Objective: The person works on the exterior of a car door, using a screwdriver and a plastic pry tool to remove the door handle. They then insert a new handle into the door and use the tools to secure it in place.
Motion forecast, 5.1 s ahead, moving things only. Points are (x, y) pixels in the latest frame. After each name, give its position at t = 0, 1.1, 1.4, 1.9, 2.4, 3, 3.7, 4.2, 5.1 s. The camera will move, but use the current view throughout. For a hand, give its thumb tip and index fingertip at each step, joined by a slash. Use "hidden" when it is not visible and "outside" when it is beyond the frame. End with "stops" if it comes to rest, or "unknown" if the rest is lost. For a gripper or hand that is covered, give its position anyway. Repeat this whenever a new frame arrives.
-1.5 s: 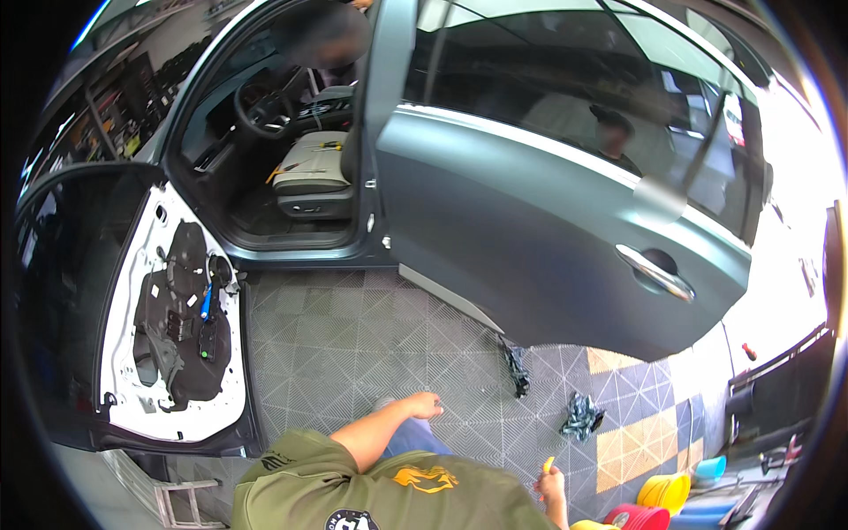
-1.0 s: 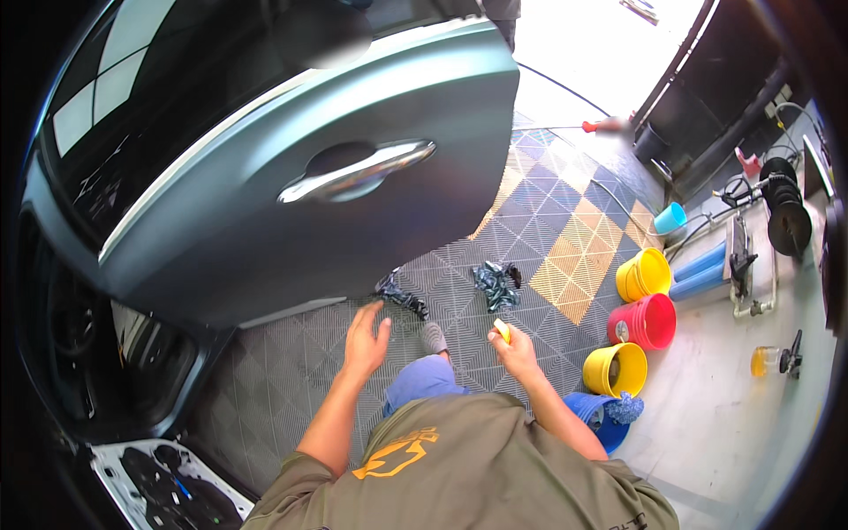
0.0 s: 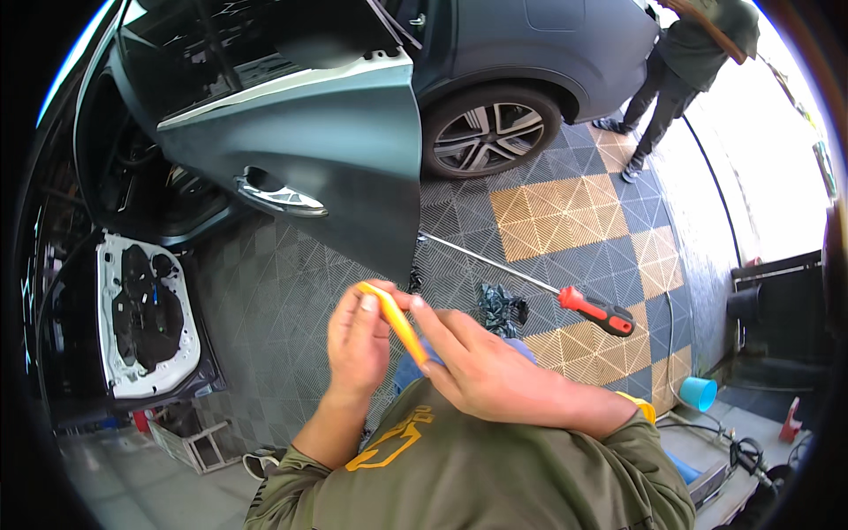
orange plastic pry tool: (396, 322) (295, 226) (295, 229) (293, 227) (292, 226) (303, 226) (311, 233) stops
long red and black screwdriver: (563, 294) (550, 279) (548, 281) (546, 290) (548, 289) (567, 290) (567, 287) (565, 291) (563, 293)
matte grey-green car door: (285, 139) (241, 140) (245, 135) (246, 136) (245, 136) (279, 129) stops
left hand: (368, 299)/(385, 284) (289, 223)/(289, 194) (289, 222)/(287, 195) (286, 220)/(281, 195) (283, 223)/(282, 193) (295, 221)/(292, 192) (303, 219)/(300, 197) stops
right hand: (440, 369)/(426, 304) (612, 301)/(607, 280) (610, 300)/(601, 288) (605, 307)/(599, 295) (608, 306)/(597, 296) (629, 311)/(622, 293) (630, 307)/(625, 284) (627, 312)/(626, 289) (625, 315)/(629, 288)

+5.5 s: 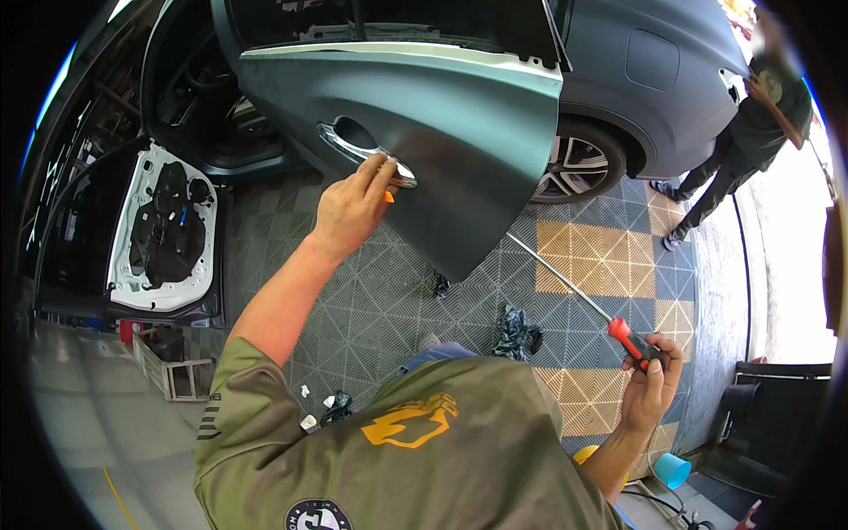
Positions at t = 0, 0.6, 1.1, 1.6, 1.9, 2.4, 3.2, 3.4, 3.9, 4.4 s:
orange plastic pry tool: (388, 197) (392, 196) (345, 207) (338, 279) (377, 293) (373, 302) (500, 19) (477, 15) (451, 27) outside
matte grey-green car door: (382, 90) (382, 90) (382, 90) (382, 90) (382, 90) (382, 90) (384, 79) (374, 80) (364, 94) (356, 83)
chrome door handle: (350, 150) (350, 150) (350, 150) (350, 150) (350, 150) (350, 150) (372, 140) (365, 140) (276, 197) (308, 287)
small chrome handle end cap: (404, 176) (406, 176) (368, 183) (356, 231) (415, 273) (445, 305) outside outside outside outside
left hand: (390, 185)/(393, 162) (384, 185)/(394, 160) (365, 199)/(358, 172) (339, 245)/(359, 230) (391, 286)/(408, 276) (386, 295)/(404, 294) (362, 119)/(363, 132) (356, 126)/(357, 139) (276, 175)/(281, 182) (298, 282)/(321, 265)
right hand: (655, 365)/(662, 341) (655, 364)/(662, 339) (654, 363)/(659, 337) (732, 382)/(737, 363) (526, 354)/(543, 309) (434, 307)/(436, 294) outside outside outside outside

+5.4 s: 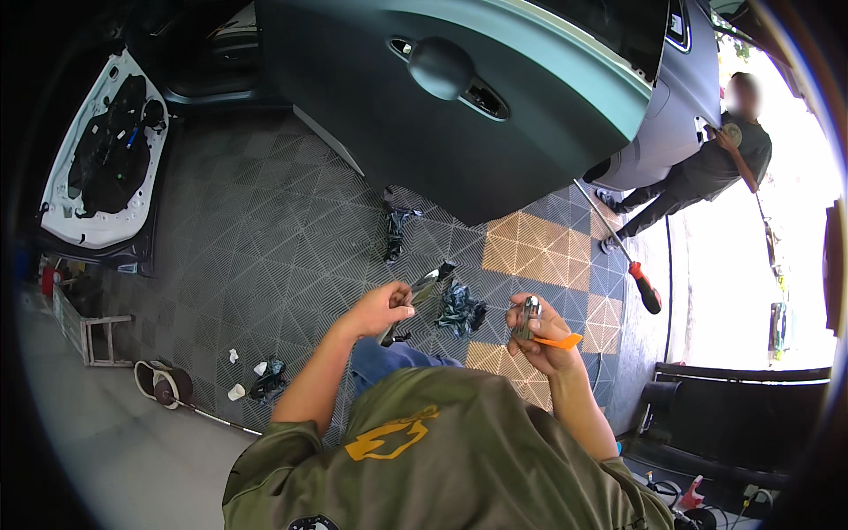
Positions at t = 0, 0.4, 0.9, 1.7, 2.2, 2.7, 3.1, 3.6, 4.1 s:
orange plastic pry tool: (556, 342) (539, 384) (534, 371) (494, 350) (494, 368) (494, 359) (490, 345) (484, 339) (489, 347)
chrome door handle: (417, 294) (456, 334) (529, 332) (500, 289) (511, 315) (509, 306) (500, 289) (491, 283) (498, 296)
small chrome handle end cap: (527, 315) (524, 373) (538, 352) (522, 321) (525, 347) (524, 337) (517, 320) (509, 314) (515, 323)
left hand: (414, 311)/(413, 295) (458, 343)/(449, 328) (528, 341)/(520, 338) (463, 114)/(456, 97) (467, 94)/(458, 91) (469, 95)/(461, 92) (469, 95)/(461, 93) (470, 101)/(465, 98) (479, 105)/(482, 97)
right hand: (533, 323)/(515, 301) (527, 379)/(515, 359) (526, 360)/(529, 350) (505, 325)/(517, 317) (506, 344)/(517, 340) (506, 335)/(517, 332) (500, 321)/(511, 317) (492, 317)/(503, 312) (500, 325)/(509, 320)

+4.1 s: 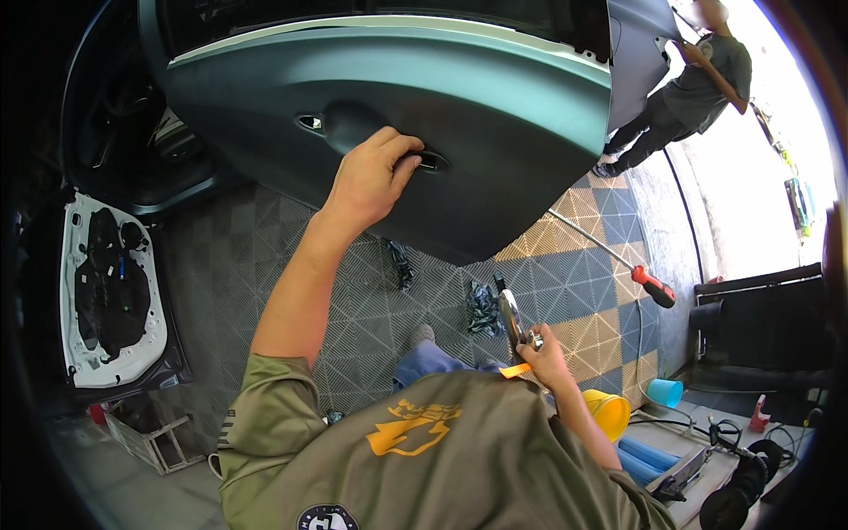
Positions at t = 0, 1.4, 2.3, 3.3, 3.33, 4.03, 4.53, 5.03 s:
orange plastic pry tool: (515, 370) (525, 358) (646, 285) hidden hidden hidden hidden hidden
chrome door handle: (510, 318) (538, 306) (625, 255) (586, 166) (584, 163) (392, 116) (324, 153) (322, 154)
small chrome handle end cap: (534, 339) (547, 331) (663, 266) (572, 156) (569, 154) (389, 114) hidden hidden
black oval handle gasket: (428, 162) (452, 302) hidden hidden hidden (467, 158) (453, 152) (391, 132)
left hand: (415, 159)/(415, 147) (447, 297)/(457, 298) (609, 249)/(617, 255) (578, 174)/(573, 172) (578, 171)/(572, 169) (469, 168)/(477, 169) (455, 152)/(463, 155) (399, 133)/(399, 136)
right hand: (520, 347)/(529, 337) (536, 336)/(542, 327) (662, 270)/(655, 261) (582, 159)/(565, 161) (575, 155)/(559, 159) (379, 108)/(379, 115) (315, 155)/(317, 155) (326, 161)/(320, 160)

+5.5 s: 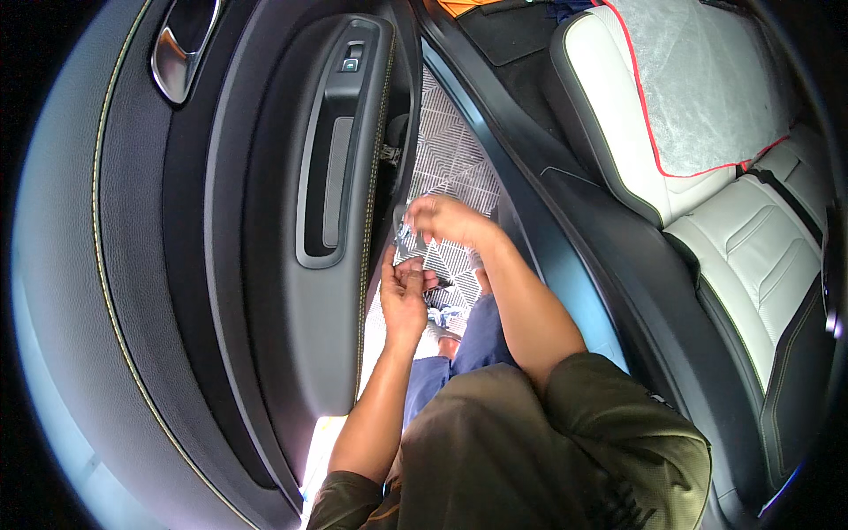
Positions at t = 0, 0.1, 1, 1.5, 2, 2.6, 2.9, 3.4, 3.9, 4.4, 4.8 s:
orange plastic pry tool: hidden hidden hidden (490, 363) (492, 348) (462, 272) (381, 136) (398, 102) (448, 201) (434, 409) (512, 412)
black oval handle gasket: (404, 228) (404, 165) hidden hidden hidden hidden hidden hidden hidden hidden hidden
left hand: (416, 264)/(402, 247) (420, 287)/(408, 267) (386, 405)/(383, 397) (430, 421)/(419, 411) (430, 435)/(415, 423) (383, 408)/(378, 400) (362, 417)/(362, 416) (375, 421)/(376, 418) (366, 422)/(363, 417) (365, 435)/(362, 432) (388, 446)/(384, 435)
right hand: (410, 224)/(409, 224) (407, 160)/(407, 161) (479, 357)/(483, 352) (501, 380)/(504, 380) (487, 349)/(491, 351) (446, 293)/(454, 280) (387, 162)/(390, 142) (406, 117)/(405, 106) (436, 215)/(446, 206) (438, 417)/(438, 408) (505, 416)/(510, 411)

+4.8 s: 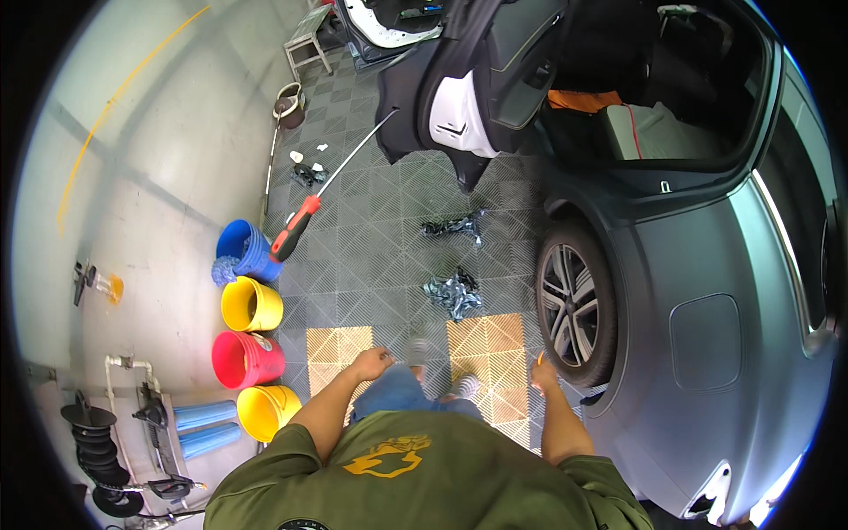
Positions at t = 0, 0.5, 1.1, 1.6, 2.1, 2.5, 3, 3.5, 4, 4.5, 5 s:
orange plastic pry tool: (539, 360) (434, 327) (318, 282) (278, 147) (168, 37) (198, 12) (207, 6) (193, 16) (196, 22) (252, 137) (287, 128)
left hand: (392, 360)/(388, 353) (315, 376)/(317, 378) (256, 357)/(260, 358) (251, 290)/(256, 291) (247, 184)/(248, 189) (263, 164)/(264, 170) (276, 134)/(273, 139) (268, 145)/(266, 150) (286, 140)/(286, 143) (273, 151)/(271, 154) (284, 132)/(283, 135)
right hand: (533, 362)/(535, 365) (468, 413)/(475, 413) (317, 294)/(323, 294) (262, 146)/(264, 149) (151, 49)/(149, 51) (185, 19)/(179, 14) (190, 19)/(185, 11) (189, 20)/(187, 22) (195, 33)/(201, 32) (246, 134)/(252, 148) (276, 128)/(283, 131)

